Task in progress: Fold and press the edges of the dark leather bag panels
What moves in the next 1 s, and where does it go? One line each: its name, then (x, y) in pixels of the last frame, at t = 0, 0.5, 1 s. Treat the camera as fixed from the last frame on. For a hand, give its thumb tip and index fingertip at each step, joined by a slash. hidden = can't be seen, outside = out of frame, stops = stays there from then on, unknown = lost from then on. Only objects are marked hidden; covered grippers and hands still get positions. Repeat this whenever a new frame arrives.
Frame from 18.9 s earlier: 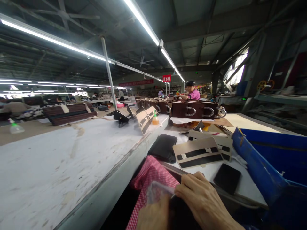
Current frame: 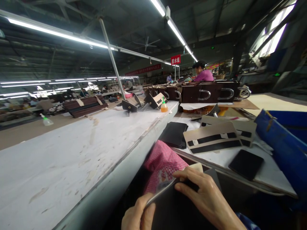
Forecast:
right hand: (176, 182)/(172, 177) (176, 184)/(167, 180) (171, 179)/(167, 186)

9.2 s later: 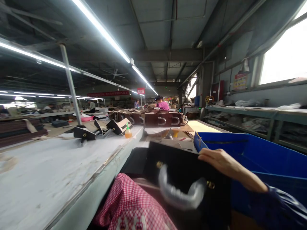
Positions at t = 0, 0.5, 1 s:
dark leather bag panel with plastic-wrapped handle: (188, 185) (223, 165) hidden

